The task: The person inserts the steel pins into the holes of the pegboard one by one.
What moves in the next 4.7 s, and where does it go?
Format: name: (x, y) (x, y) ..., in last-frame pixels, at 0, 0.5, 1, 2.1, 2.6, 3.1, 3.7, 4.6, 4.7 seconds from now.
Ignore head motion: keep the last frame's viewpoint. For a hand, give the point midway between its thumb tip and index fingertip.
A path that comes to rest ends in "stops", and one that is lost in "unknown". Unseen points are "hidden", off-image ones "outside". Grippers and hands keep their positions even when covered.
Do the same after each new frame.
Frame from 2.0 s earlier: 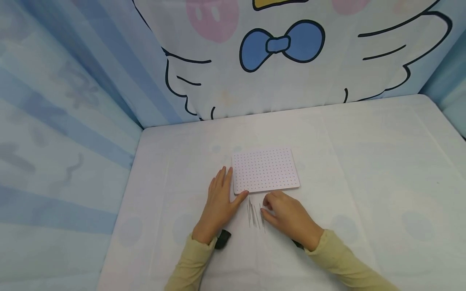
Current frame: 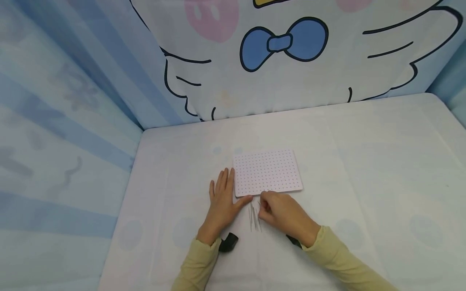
steel pin: (259, 203) (262, 195) (268, 189) (271, 170) stops
right hand: (265, 209) (266, 197) (269, 190) (273, 170) (271, 170) (271, 171) (269, 172) (272, 170) (273, 171)

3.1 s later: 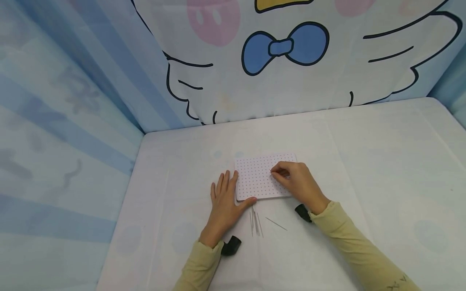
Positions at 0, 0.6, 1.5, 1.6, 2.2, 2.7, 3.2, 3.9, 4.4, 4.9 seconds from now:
right hand: (272, 174) (270, 176) (274, 173) (275, 174) (277, 187) (275, 201) (272, 214) (278, 220) (280, 222) (277, 219)

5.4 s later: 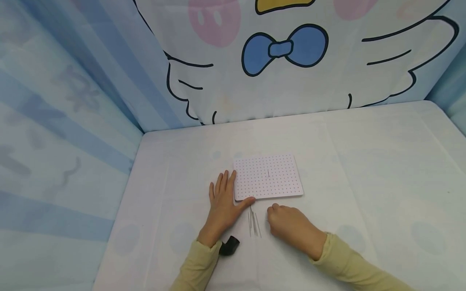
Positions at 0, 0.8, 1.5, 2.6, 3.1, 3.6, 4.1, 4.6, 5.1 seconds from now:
steel pin: hidden hidden (264, 207) (275, 174) stops
right hand: (276, 219) (269, 217) (268, 208) (277, 176) (275, 172) (274, 173) (275, 173) (275, 174) (280, 174)

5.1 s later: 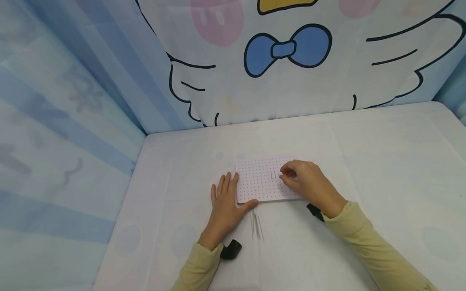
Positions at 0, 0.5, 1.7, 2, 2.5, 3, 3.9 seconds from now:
steel pin: hidden (261, 229) (260, 230) (259, 226) (258, 220) (257, 214) (260, 204)
right hand: (283, 176) (271, 197) (262, 222) (264, 221) (267, 216) (264, 214) (267, 208)

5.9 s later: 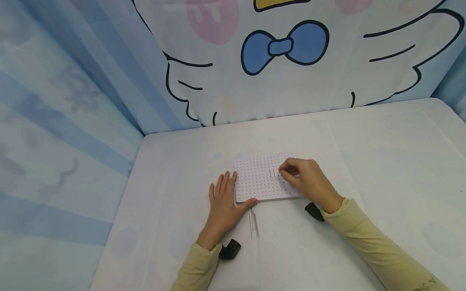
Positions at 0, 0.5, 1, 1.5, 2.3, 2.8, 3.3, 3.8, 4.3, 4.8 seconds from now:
steel pin: hidden hidden hidden (257, 226) (257, 226) (257, 226) (258, 227) (255, 217) stops
right hand: (281, 174) (282, 174) (280, 174) (283, 170) (269, 188) (260, 211) (257, 221) (261, 221) stops

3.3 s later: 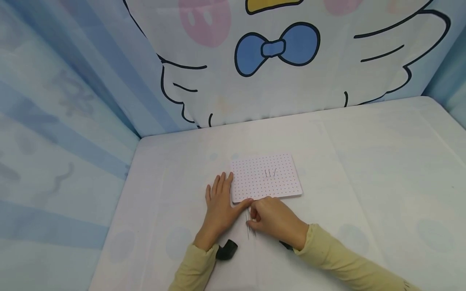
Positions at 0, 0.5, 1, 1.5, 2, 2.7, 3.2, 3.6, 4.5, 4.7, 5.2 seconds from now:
steel pin: (253, 226) (251, 216) (250, 215) (250, 217) (249, 216) (250, 216) (251, 211) (256, 205) (275, 180) (278, 175) (278, 172)
right hand: (252, 220) (257, 220) (259, 220) (259, 220) (256, 219) (257, 219) (254, 212) (261, 207) (278, 182) (280, 177) (281, 173)

